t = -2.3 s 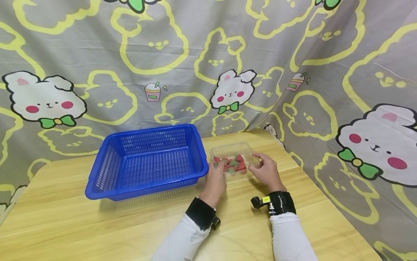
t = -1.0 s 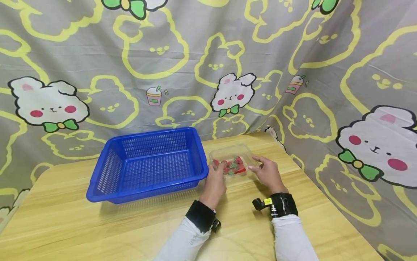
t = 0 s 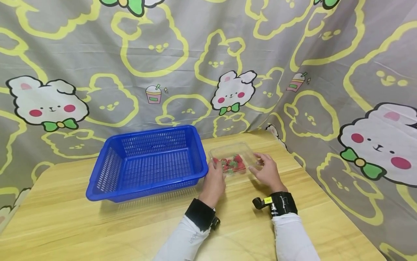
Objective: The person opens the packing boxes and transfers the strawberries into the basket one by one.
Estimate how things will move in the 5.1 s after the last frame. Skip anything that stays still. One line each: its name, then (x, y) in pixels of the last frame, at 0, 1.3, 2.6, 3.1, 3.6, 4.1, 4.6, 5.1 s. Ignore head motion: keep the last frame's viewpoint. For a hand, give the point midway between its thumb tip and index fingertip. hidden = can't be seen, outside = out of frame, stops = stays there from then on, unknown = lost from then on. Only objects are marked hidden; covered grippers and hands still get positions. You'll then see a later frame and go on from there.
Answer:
left hand: (224, 169) (225, 171) (225, 164) (224, 161) (226, 158) (232, 165) (209, 167) (153, 160)
right hand: (252, 161) (250, 159) (255, 157) (256, 150) (259, 139) (253, 135) (260, 145) (252, 151)

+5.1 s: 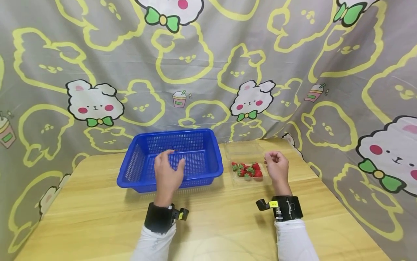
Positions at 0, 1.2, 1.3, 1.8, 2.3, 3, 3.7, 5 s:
blue plastic basket: (171, 160) (177, 160) (179, 160) (180, 160) (182, 160) (184, 161) stops
left hand: (178, 156) (126, 172) (127, 173) (131, 172) (132, 172) (134, 172) (135, 172) (138, 170)
right hand: (268, 155) (261, 156) (260, 157) (257, 164) (254, 171) (256, 177) (254, 171) (254, 160)

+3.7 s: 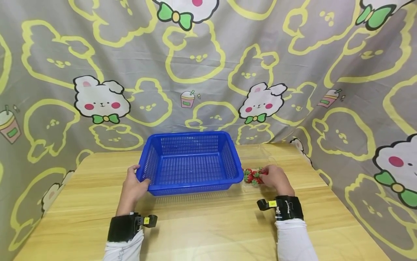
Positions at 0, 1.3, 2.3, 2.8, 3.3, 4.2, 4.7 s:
large red strawberry: (263, 173) (261, 167) (256, 161) (254, 160) (250, 160) (239, 161) (232, 161)
right hand: (262, 176) (263, 165) (258, 159) (256, 159) (252, 159) (242, 160) (237, 161)

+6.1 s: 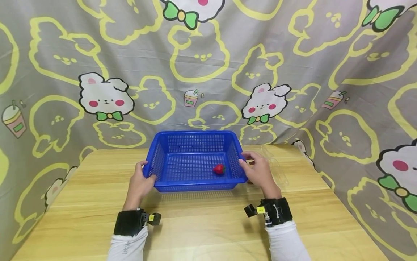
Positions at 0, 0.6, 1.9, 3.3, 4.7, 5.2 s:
small red strawberry: hidden hidden hidden (262, 174) (267, 168) (266, 164)
right hand: (242, 158) (255, 156) (263, 167) (262, 176) (268, 164) (268, 160)

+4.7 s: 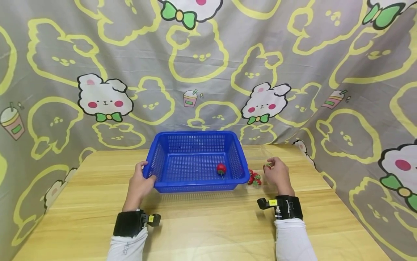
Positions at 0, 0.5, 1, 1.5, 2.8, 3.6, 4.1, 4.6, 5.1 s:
small red strawberry: (267, 167) (266, 164) (264, 160) (263, 157) (247, 154) (230, 154) (211, 170) (211, 170) hidden
right hand: (268, 164) (268, 160) (267, 155) (266, 152) (249, 150) (230, 151) (222, 150) (232, 150) (252, 150)

